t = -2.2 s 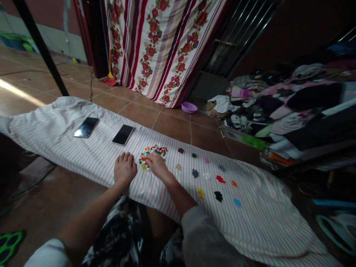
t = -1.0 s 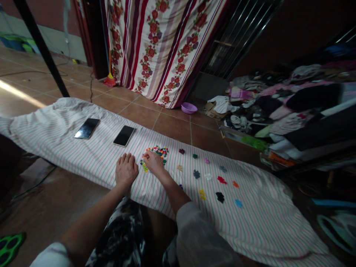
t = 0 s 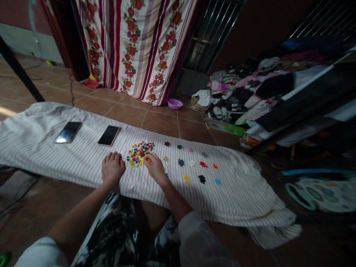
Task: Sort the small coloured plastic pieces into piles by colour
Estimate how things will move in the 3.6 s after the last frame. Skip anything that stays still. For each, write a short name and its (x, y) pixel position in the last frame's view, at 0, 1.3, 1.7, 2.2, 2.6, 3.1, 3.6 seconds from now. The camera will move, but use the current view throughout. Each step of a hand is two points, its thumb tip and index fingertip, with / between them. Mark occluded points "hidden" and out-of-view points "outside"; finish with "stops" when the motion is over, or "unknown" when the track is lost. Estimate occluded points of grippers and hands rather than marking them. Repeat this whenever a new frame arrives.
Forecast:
small orange plastic piece: (145, 158) (162, 162) (165, 164) (177, 166) (195, 167) (207, 167) hidden
right hand: (147, 162)/(143, 159) (162, 166)/(159, 164) (166, 167)/(163, 164) (177, 168)/(174, 165) (196, 169)/(192, 166) (209, 169)/(205, 166) (210, 168)/(205, 164)

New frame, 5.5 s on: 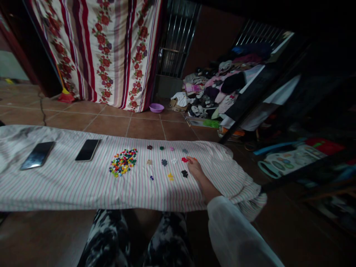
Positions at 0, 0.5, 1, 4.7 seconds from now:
right hand: (188, 163)/(185, 159) (188, 161)/(185, 159) (159, 163)/(154, 161) (190, 162)/(187, 160)

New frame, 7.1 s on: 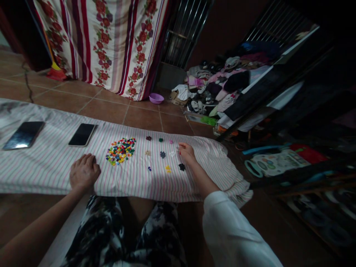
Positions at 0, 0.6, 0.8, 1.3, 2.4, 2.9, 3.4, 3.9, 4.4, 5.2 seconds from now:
small orange plastic piece: hidden hidden hidden hidden hidden hidden (123, 162) (124, 164) (126, 163) (164, 148)

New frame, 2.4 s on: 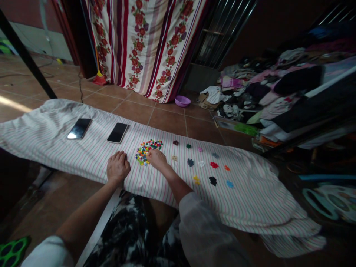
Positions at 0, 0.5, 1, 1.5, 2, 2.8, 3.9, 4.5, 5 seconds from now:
small orange plastic piece: hidden hidden (151, 164) (151, 166) (154, 165) (193, 156) (233, 174) (238, 180) (235, 171)

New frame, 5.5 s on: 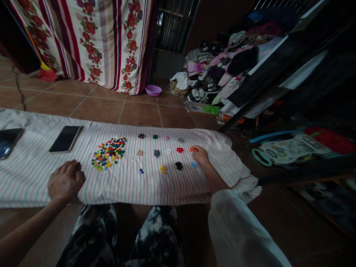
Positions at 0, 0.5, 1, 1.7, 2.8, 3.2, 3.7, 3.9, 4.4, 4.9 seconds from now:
small orange plastic piece: hidden hidden hidden hidden hidden hidden hidden hidden (103, 151) (129, 150)
right hand: (194, 151)/(190, 149) (192, 151)/(189, 149) (194, 149)/(190, 147) (124, 153)/(120, 154) (102, 155)/(102, 156) (99, 156)/(100, 156) (100, 156)/(101, 157) (100, 156)/(101, 156) (106, 153)/(105, 153) (129, 154)/(128, 151)

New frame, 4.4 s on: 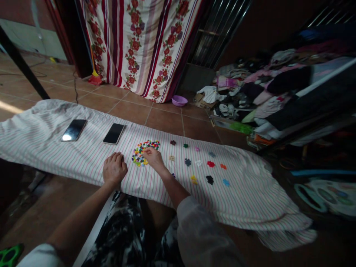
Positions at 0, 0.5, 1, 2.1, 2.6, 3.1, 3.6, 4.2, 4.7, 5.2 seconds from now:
small orange plastic piece: (143, 151) (165, 154) (213, 164) (225, 169) (223, 167) (223, 167) hidden hidden hidden hidden
right hand: (145, 153)/(144, 153) (164, 158)/(163, 155) (214, 167)/(211, 163) (224, 172)/(227, 168) (222, 169)/(220, 165) (222, 169)/(220, 165) (223, 168)/(224, 165) (201, 155)/(197, 152) (152, 159)/(148, 160) (143, 154)/(140, 155)

